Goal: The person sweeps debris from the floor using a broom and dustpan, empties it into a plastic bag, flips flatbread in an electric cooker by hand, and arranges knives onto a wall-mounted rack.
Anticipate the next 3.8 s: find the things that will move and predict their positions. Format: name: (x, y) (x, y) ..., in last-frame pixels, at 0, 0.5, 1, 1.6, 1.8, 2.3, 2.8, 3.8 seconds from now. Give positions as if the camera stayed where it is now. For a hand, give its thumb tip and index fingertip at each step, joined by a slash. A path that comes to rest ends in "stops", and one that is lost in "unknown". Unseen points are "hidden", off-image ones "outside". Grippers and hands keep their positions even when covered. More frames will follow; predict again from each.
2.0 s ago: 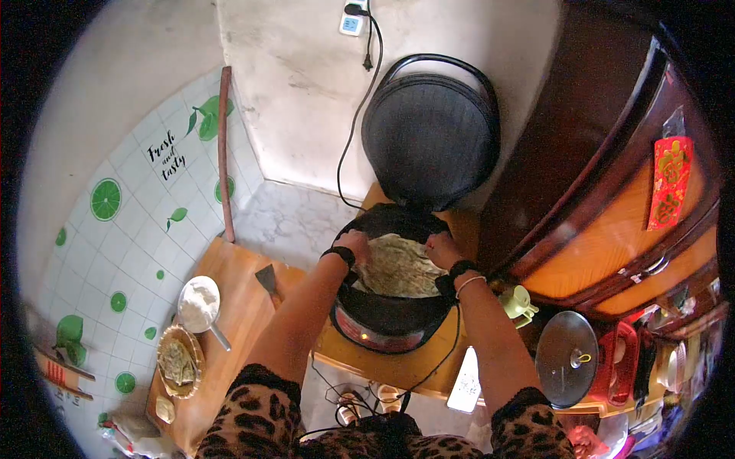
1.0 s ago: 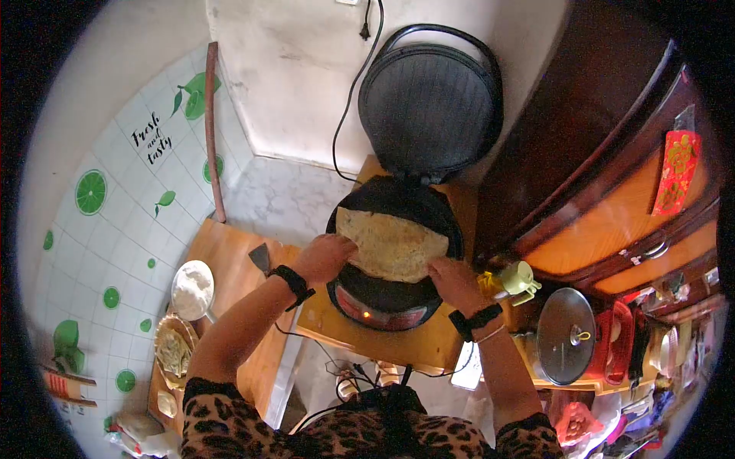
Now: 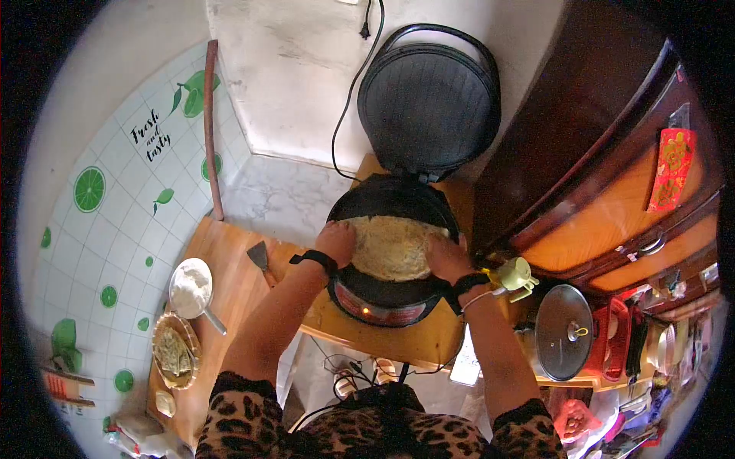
red and black electric cooker lid: (428, 107) (428, 107) (428, 107) (428, 104) (428, 105) (415, 164) (389, 250) (349, 309)
left hand: (348, 237)/(349, 228) (305, 262)/(306, 252) (226, 353)/(223, 343) (233, 435)/(229, 429) (240, 446)/(232, 439) (230, 451)/(223, 444) outside outside
right hand: (429, 251)/(430, 235) (459, 215)/(457, 213) (529, 68)/(531, 66) (463, 54)/(463, 52) (474, 53)/(483, 57) (484, 137)/(488, 125) (427, 302)/(425, 284) (264, 346)/(267, 335)

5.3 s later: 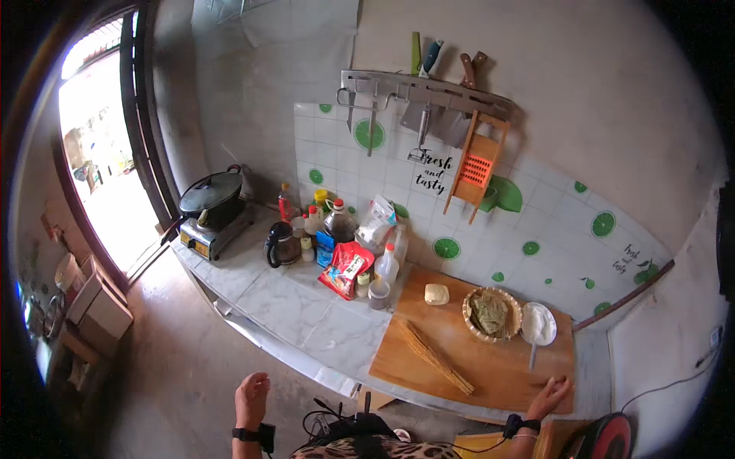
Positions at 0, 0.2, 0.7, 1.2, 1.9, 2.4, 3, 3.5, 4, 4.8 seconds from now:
metal scraper with orange handle: hidden (537, 357) (449, 210) (436, 154) (448, 129) (441, 143) stops
straw hand brush: (436, 357) (436, 357) (436, 357) (436, 357) (436, 357) (436, 357) (429, 351) (432, 341) (429, 349) (424, 343)
left hand: (267, 380)/(266, 375) (242, 381)/(242, 378) (198, 413)/(197, 410) (204, 425)/(200, 421) (215, 421)/(210, 417) (224, 386)/(222, 382) (231, 379)/(230, 376) (212, 398)/(209, 392) (217, 388)/(216, 383) (212, 363)/(212, 359)
right hand: (553, 376)/(566, 373) (550, 351)/(561, 348) (465, 172)/(475, 170) (437, 112)/(451, 117) (437, 119)/(448, 125) (448, 280)/(447, 271) (452, 376)/(463, 366) (441, 379)/(453, 371) (434, 385)/(451, 375) (483, 193)/(490, 194)

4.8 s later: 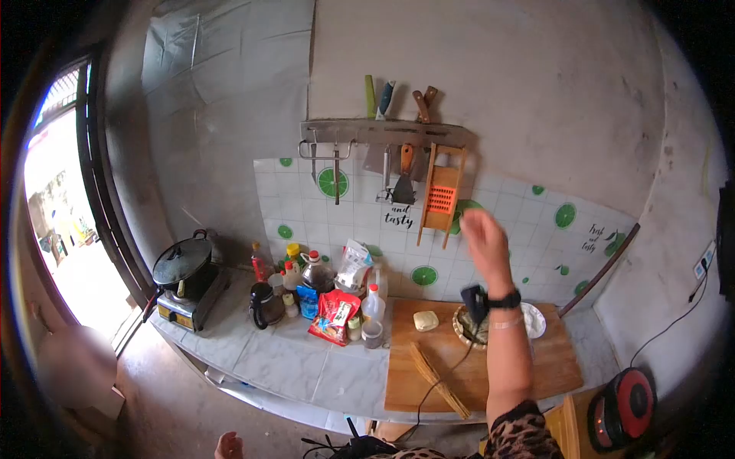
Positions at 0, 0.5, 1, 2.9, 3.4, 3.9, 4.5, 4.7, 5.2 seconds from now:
dark-bladed knife with wooden handle: (421, 108) (421, 103) (425, 96) hidden hidden (441, 120) stops
steel cleaver with wooden handle: (430, 98) (430, 98) (430, 98) (430, 98) (430, 98) (421, 101) (416, 102) (416, 97) (418, 86)
left hand: (230, 436)/(229, 431) (263, 395)/(257, 390) (286, 374)/(280, 370) unknown
right hand: (463, 224)/(468, 222) (421, 106)/(432, 104) (422, 96)/(431, 90) unknown

